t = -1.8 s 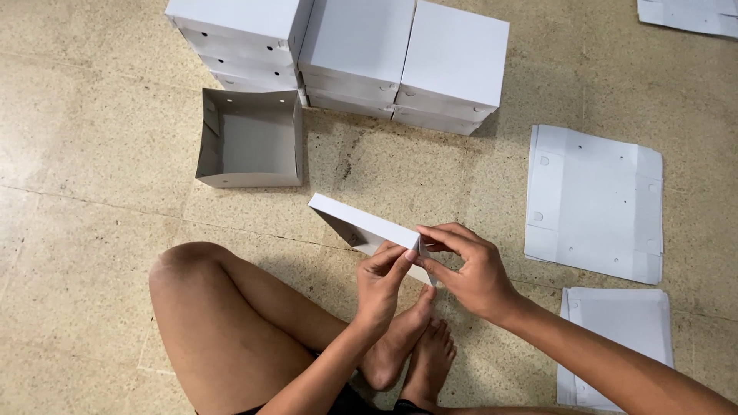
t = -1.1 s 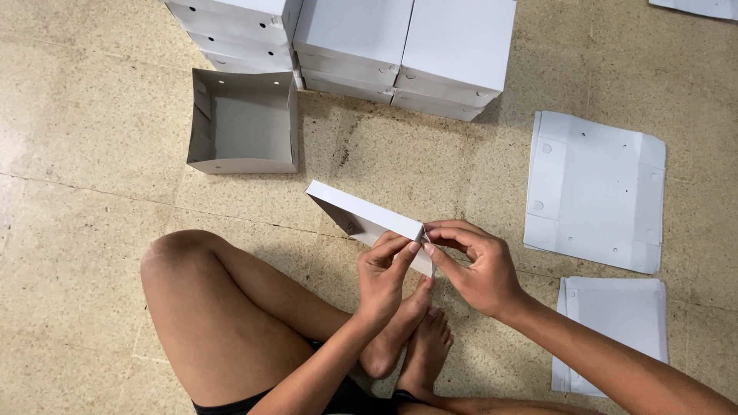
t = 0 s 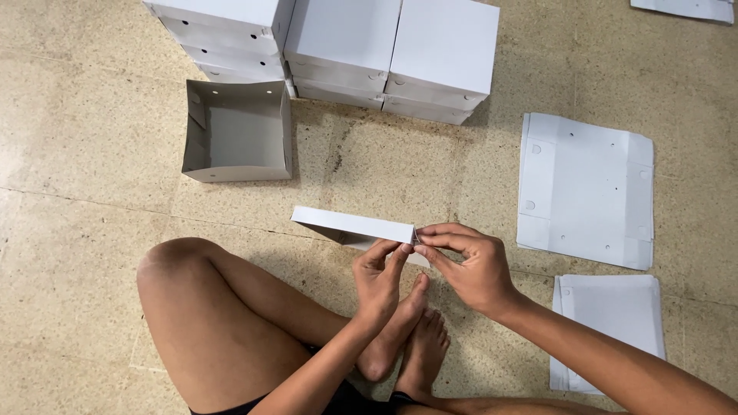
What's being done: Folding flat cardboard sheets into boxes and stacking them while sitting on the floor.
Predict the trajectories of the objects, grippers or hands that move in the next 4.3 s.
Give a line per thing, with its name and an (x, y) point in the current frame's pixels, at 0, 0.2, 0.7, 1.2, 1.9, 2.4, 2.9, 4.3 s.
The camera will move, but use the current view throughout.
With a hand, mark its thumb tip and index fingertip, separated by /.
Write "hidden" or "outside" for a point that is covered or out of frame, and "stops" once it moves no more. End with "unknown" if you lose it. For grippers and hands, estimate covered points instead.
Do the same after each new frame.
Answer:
shallow white cardboard box lid: (360, 233) (359, 237) (359, 237) (371, 236) (386, 221) (393, 229) (368, 201) (368, 189)
left hand: (416, 252)/(412, 243) (408, 245)/(411, 243) (408, 247)/(411, 249) (406, 246)/(413, 248) (422, 254)/(419, 252) (444, 257)/(440, 259) (402, 241)/(407, 235) (321, 235)/(321, 233)
right hand: (420, 248)/(418, 239) (419, 250)/(418, 241) (416, 256)/(409, 247) (422, 252)/(417, 228) (436, 264)/(437, 248) (460, 271)/(456, 255) (459, 314)/(459, 282) (401, 235)/(406, 230)

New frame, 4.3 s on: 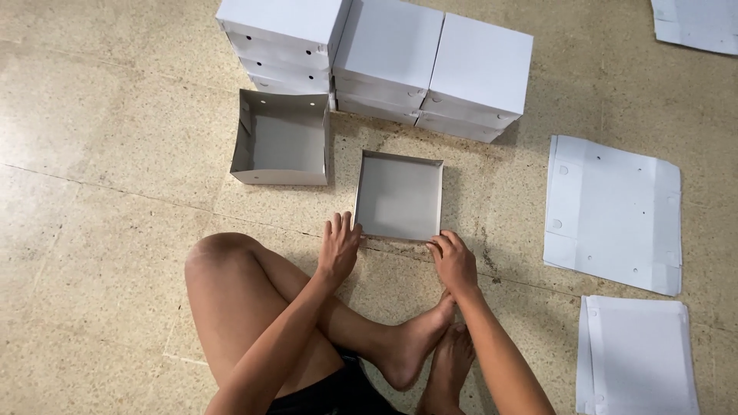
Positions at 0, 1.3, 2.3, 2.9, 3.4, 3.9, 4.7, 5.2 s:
shallow white cardboard box lid: (399, 197) (398, 195) (397, 196) (386, 186) (397, 200) (396, 191) (391, 201) (395, 193)
left hand: (352, 238)/(353, 236) (356, 241)/(357, 234) (359, 236)/(357, 219) (365, 224)/(353, 227) (369, 229)/(354, 207) (363, 228)/(352, 210) (345, 227)/(347, 228) (355, 226)/(353, 216)
right hand: (429, 244)/(433, 239) (427, 241)/(431, 239) (428, 244)/(433, 226) (443, 241)/(433, 244) (438, 239)/(449, 216) (431, 235)/(435, 225) (425, 246)/(425, 249) (421, 241)/(428, 228)

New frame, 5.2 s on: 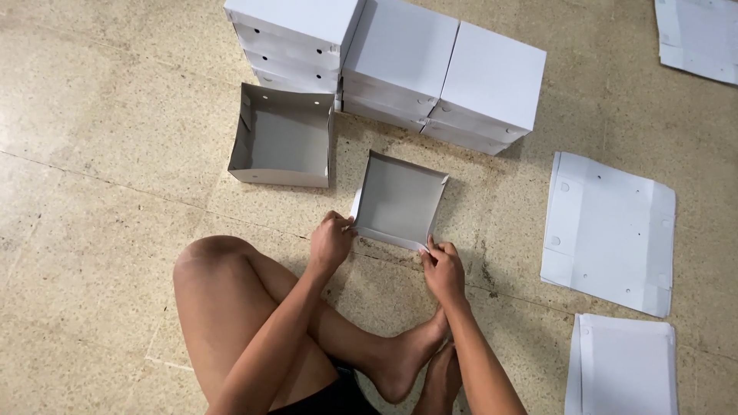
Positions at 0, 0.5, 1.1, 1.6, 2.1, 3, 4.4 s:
left hand: (356, 234)/(354, 223) (366, 230)/(359, 226) (372, 245)/(361, 232) (362, 247)/(359, 225) (363, 246)/(361, 229) (369, 237)/(353, 220) (368, 238)/(353, 221)
right hand: (423, 254)/(431, 240) (434, 258)/(444, 243) (440, 257)/(462, 229) (431, 249)/(437, 233) (429, 249)/(437, 234) (435, 256)/(469, 226) (441, 258)/(463, 232)

